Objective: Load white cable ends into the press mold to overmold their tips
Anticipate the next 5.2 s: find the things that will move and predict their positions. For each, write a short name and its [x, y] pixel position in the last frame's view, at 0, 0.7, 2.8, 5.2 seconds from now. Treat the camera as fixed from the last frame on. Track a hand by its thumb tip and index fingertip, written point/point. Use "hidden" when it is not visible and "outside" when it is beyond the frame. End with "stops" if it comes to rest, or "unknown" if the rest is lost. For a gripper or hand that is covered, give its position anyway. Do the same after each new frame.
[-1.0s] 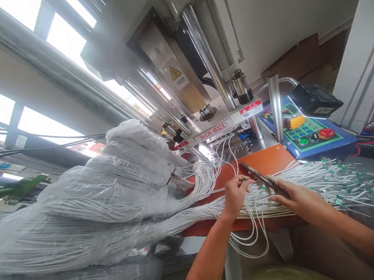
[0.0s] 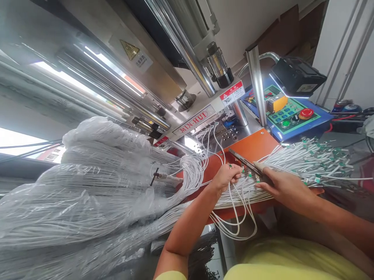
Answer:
long metal jig bar: [251, 167] [250, 166] [248, 165] [252, 178]
looped white cables with green tips: [240, 216] [239, 218] [238, 219] [237, 179]
white cables with molded tips: [214, 144] [214, 144] [214, 144] [200, 155]
left hand: [245, 170]/[239, 173] [246, 166]/[239, 170] [239, 167]/[240, 168] [210, 135]/[212, 138]

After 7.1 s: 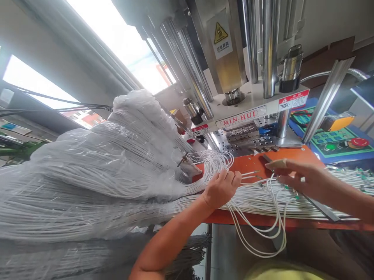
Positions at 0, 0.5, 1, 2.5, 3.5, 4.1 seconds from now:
looped white cables with green tips: [266, 229] [271, 228] [272, 231] [275, 238] [280, 243] [281, 246]
white cables with molded tips: [229, 180] [238, 190] stops
left hand: [235, 177]/[237, 174] [254, 213]/[263, 198] [277, 220]/[276, 219] [275, 226]/[276, 232] [274, 223]/[274, 228] [281, 224]/[279, 228]
right hand: [277, 174]/[270, 165] [283, 213]/[277, 209] [279, 219]/[274, 214] [280, 221]/[281, 228] [285, 230]/[279, 210] [286, 231]/[284, 206]

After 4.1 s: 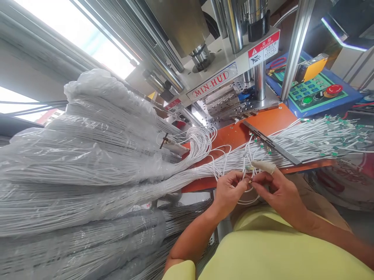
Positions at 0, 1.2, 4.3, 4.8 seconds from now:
looped white cables with green tips: [248, 194] [250, 192] [248, 181] [248, 181]
plastic-wrapped white cable bundle: [93, 148] [93, 148] hidden [57, 162]
left hand: [250, 179]/[250, 182] [248, 193]/[258, 193] unknown
right hand: [255, 183]/[254, 164] [264, 182]/[259, 167] unknown

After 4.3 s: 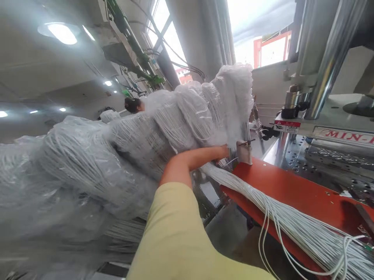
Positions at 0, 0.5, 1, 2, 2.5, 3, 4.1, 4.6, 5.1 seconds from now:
long metal jig bar: [366, 219] [366, 219] [366, 219] [366, 219] [366, 219] [366, 219] outside outside outside
plastic-wrapped white cable bundle: hidden [196, 106] [204, 119] [223, 98] [215, 99] stops

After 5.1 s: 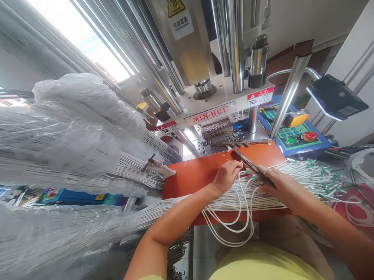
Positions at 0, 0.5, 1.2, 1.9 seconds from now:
left hand: [240, 168]/[243, 169] [236, 161]/[239, 159] [239, 170]/[242, 169] [240, 167]/[241, 158]

